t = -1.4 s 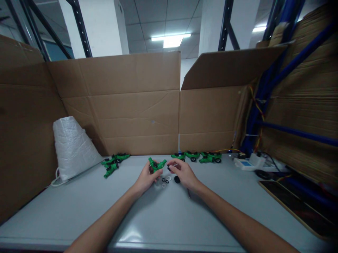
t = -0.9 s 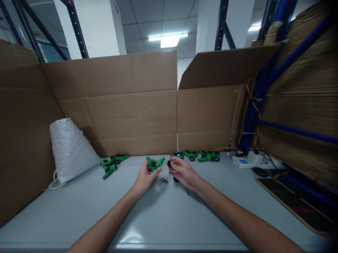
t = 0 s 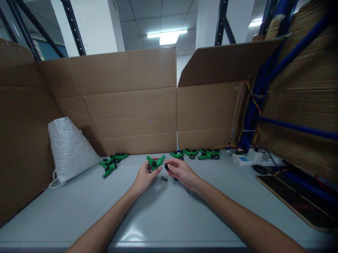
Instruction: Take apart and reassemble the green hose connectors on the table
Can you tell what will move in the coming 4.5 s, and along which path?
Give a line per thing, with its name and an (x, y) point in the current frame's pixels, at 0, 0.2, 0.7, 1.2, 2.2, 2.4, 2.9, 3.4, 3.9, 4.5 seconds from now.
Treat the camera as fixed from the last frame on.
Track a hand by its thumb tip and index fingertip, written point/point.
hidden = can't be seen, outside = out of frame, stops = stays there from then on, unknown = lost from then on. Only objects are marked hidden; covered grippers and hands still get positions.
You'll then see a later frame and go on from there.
left hand: (162, 168)/(159, 160) (163, 169)/(161, 161) (165, 173)/(163, 162) (165, 175)/(162, 163) (165, 171)/(162, 163) (166, 171)/(163, 163) (166, 171)/(164, 164) (165, 169)/(164, 165) (163, 167)/(164, 168) (163, 167)/(164, 169)

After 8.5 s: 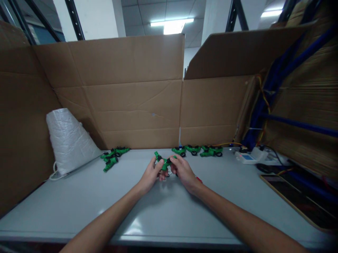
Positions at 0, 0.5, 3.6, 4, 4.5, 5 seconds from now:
green Y-shaped hose connector: (164, 163) (163, 164) (168, 171) stops
small black valve knob: (168, 161) hidden (174, 169) stops

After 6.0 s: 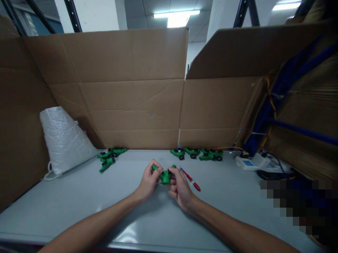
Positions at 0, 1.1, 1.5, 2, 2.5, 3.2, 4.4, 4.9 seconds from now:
left hand: (162, 168)/(159, 172) (163, 168)/(159, 172) (163, 169)/(161, 170) (159, 172)/(159, 168) (158, 170)/(158, 166) (157, 167)/(158, 168) (157, 167)/(158, 166) (158, 167)/(158, 165)

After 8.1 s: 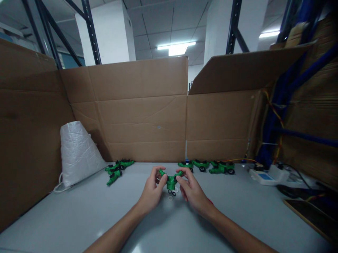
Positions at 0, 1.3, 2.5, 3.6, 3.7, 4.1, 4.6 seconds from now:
left hand: (166, 175)/(165, 170) (166, 176)/(166, 171) (161, 172)/(167, 169) (166, 174)/(165, 169) (167, 175)/(165, 169) (161, 171)/(166, 168) (169, 175)/(165, 167)

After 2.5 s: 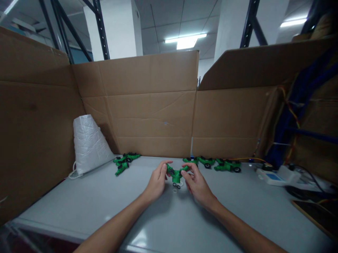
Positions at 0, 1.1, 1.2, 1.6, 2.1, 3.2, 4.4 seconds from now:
green Y-shaped hose connector: (176, 176) (175, 174) (175, 175) (175, 175) (174, 174) (164, 171) (164, 171)
small black valve knob: hidden (180, 173) (180, 173) (180, 173) (178, 172) (168, 169) (168, 169)
left hand: (166, 165)/(172, 163) (172, 168)/(170, 163) (172, 168)/(171, 163) (166, 164)/(171, 162) (174, 168)/(170, 161) (164, 160)/(161, 163) (165, 161)/(162, 163)

